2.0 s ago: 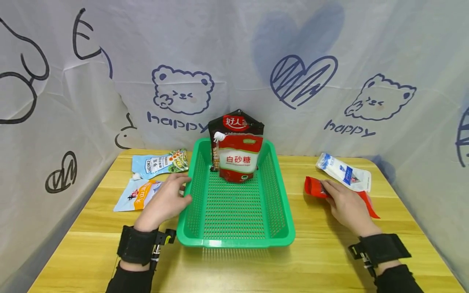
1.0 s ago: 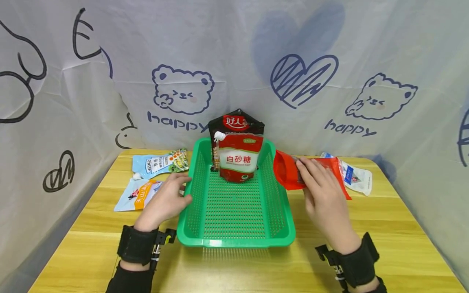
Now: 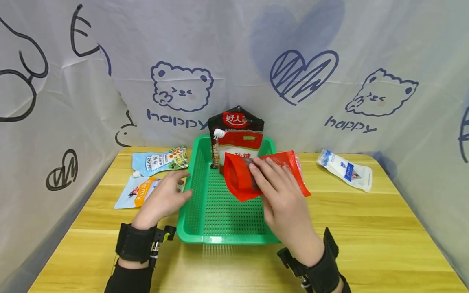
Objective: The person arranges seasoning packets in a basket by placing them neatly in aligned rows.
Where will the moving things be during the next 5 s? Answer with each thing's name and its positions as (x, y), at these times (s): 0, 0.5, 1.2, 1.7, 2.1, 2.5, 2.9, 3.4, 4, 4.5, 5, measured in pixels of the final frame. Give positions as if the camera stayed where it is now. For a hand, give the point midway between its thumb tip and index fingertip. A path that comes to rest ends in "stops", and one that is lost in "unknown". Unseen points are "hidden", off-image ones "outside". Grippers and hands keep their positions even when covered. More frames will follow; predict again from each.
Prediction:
red dried chili pouch: (264, 175) (251, 182) (247, 186) (247, 182) (246, 175) (245, 171) (248, 171) (251, 168) (246, 180) (245, 183) (248, 185)
left hand: (191, 179) (204, 172) (219, 180) (215, 181) (211, 179) (208, 177) (211, 179) (214, 176) (222, 182) (225, 188) (229, 193)
right hand: (252, 176) (239, 185) (234, 191) (237, 192) (271, 165) (286, 158) (280, 161) (283, 162) (273, 169) (271, 170) (266, 171)

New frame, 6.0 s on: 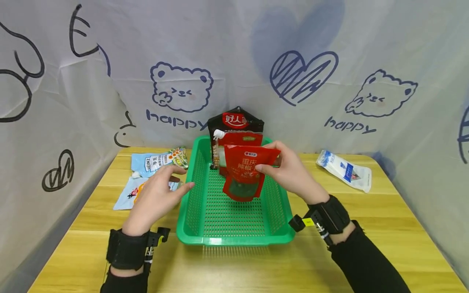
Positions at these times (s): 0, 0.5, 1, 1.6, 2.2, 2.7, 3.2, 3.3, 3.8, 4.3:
red dried chili pouch: (246, 171) (235, 169) stops
left hand: (190, 177) (193, 183) stops
right hand: (257, 159) (241, 157) (240, 160) (243, 152) (252, 144) (290, 133) (310, 144) (312, 147) (319, 157) (322, 160)

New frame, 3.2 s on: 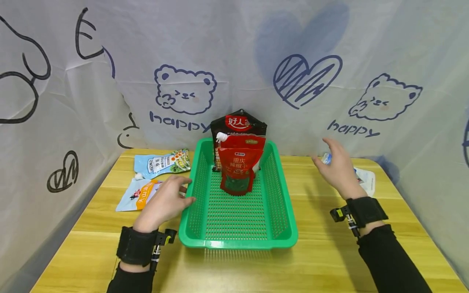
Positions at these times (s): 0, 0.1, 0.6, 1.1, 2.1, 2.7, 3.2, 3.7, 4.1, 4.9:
white and blue sea salt pouch: (363, 179) (363, 179) (345, 171) (345, 170) (336, 189) (333, 179) (331, 172) (306, 172) (294, 178) (290, 180)
right hand: (313, 147) (315, 150) (322, 160) (325, 163) (313, 176) (310, 170) (300, 167) (279, 173) (267, 179) (260, 181)

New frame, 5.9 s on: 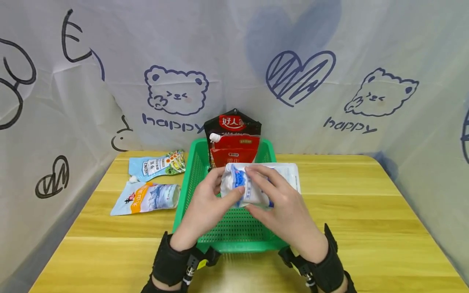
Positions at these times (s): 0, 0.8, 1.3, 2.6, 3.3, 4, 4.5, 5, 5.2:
white and blue sea salt pouch: (260, 185) (248, 178) (252, 179) (253, 187) (253, 172) (257, 173) (251, 184) (246, 192) (245, 195)
left hand: (237, 177) (214, 169) (216, 170) (231, 184) (226, 178) (231, 181) (233, 181) (232, 186) (233, 188)
right hand: (244, 186) (277, 159) (266, 170) (265, 176) (267, 169) (259, 173) (253, 180) (251, 183) (258, 180)

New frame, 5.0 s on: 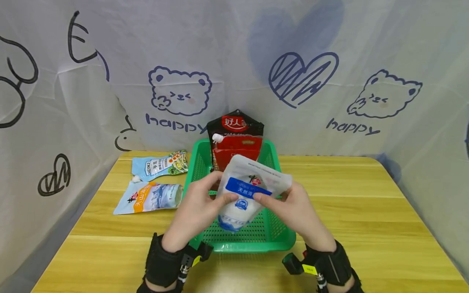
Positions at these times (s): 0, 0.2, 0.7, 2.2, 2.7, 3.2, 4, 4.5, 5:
white and blue sea salt pouch: (248, 192) (248, 194) (248, 199) (227, 185) (226, 187) (234, 189) stops
left hand: (235, 186) (235, 188) (239, 195) (189, 188) (189, 190) (189, 190) (190, 190) (189, 186) (175, 185)
right hand: (253, 183) (260, 181) (256, 187) (232, 169) (231, 170) (260, 158) (274, 176) stops

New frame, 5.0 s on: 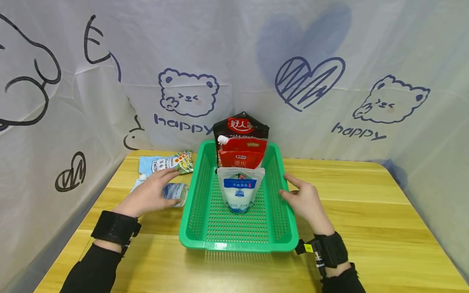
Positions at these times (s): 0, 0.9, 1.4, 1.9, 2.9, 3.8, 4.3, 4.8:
light blue and orange pouch: (156, 195) (156, 194) (154, 198) (153, 190) (177, 189) (228, 197) (234, 197) (235, 199)
left hand: (181, 184) (176, 193) (174, 194) (167, 185) (187, 181) (231, 186) (238, 187) (241, 189)
right hand: (279, 181) (279, 181) (279, 180) (279, 180) (278, 181) (277, 181) (283, 172) (256, 183)

